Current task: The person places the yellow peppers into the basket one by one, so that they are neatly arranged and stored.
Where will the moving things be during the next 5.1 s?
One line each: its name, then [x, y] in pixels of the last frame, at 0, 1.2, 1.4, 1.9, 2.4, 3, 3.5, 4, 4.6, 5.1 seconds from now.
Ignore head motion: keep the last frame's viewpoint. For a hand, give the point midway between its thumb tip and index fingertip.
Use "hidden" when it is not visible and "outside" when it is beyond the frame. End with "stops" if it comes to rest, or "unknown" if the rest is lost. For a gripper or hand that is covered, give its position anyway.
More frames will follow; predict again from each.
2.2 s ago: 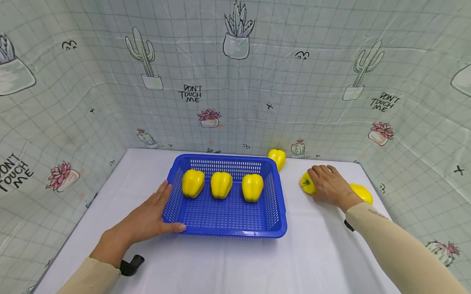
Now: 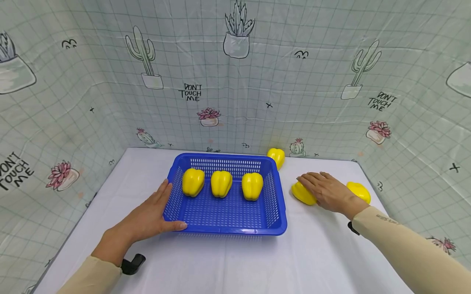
yellow bell pepper: [304, 193] [304, 188] [304, 188] [302, 183] [280, 168] [227, 174] [198, 192] [188, 202] [184, 207] [182, 210]
right hand: [307, 188] [304, 186] [304, 186] [302, 181] [281, 168] [228, 174] [201, 190] [191, 200] [186, 204] [186, 208]

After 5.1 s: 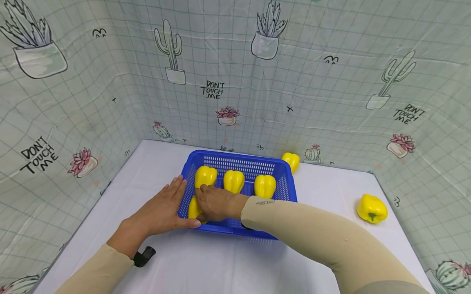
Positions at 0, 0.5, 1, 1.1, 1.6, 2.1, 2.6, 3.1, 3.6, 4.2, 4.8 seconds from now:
yellow bell pepper: [291, 162] [291, 162] [291, 162] [291, 162] [291, 162] [291, 162] [292, 163] [289, 162] [292, 164] [309, 176] [311, 183]
right hand: [199, 206] [201, 202] [224, 179] [234, 173] [287, 150] [300, 155] [293, 162] [290, 162] [294, 163] [312, 174] [315, 183]

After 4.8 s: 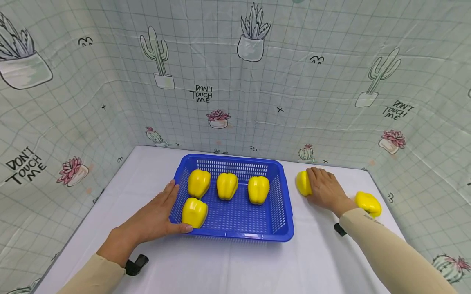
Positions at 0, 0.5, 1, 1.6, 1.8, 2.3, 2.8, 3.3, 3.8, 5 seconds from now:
yellow bell pepper: [304, 183] [305, 184] [306, 182] [285, 170] [265, 170] [228, 190] [222, 204] [221, 208] [221, 212] [222, 215]
right hand: [308, 182] [309, 184] [309, 182] [289, 172] [270, 171] [233, 189] [226, 203] [225, 208] [226, 211] [226, 207]

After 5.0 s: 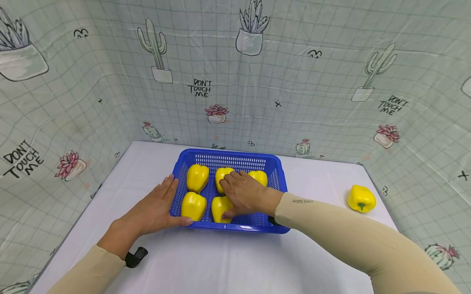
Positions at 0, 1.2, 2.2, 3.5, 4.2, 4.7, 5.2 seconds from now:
yellow bell pepper: [361, 198] [361, 198] [358, 197] [349, 197] [356, 192] stops
right hand: [225, 201] [283, 169] [355, 193] [345, 191] [355, 194] stops

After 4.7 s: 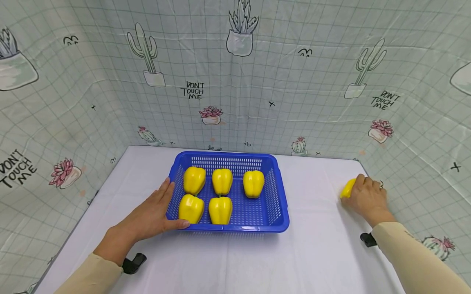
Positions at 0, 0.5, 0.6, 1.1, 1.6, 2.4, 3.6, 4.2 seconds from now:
yellow bell pepper: [350, 189] [350, 188] [349, 187] [340, 183] [331, 181] [318, 178] [294, 169] [264, 187]
right hand: [351, 191] [351, 190] [350, 189] [342, 184] [333, 181] [320, 178] [297, 168] [267, 184]

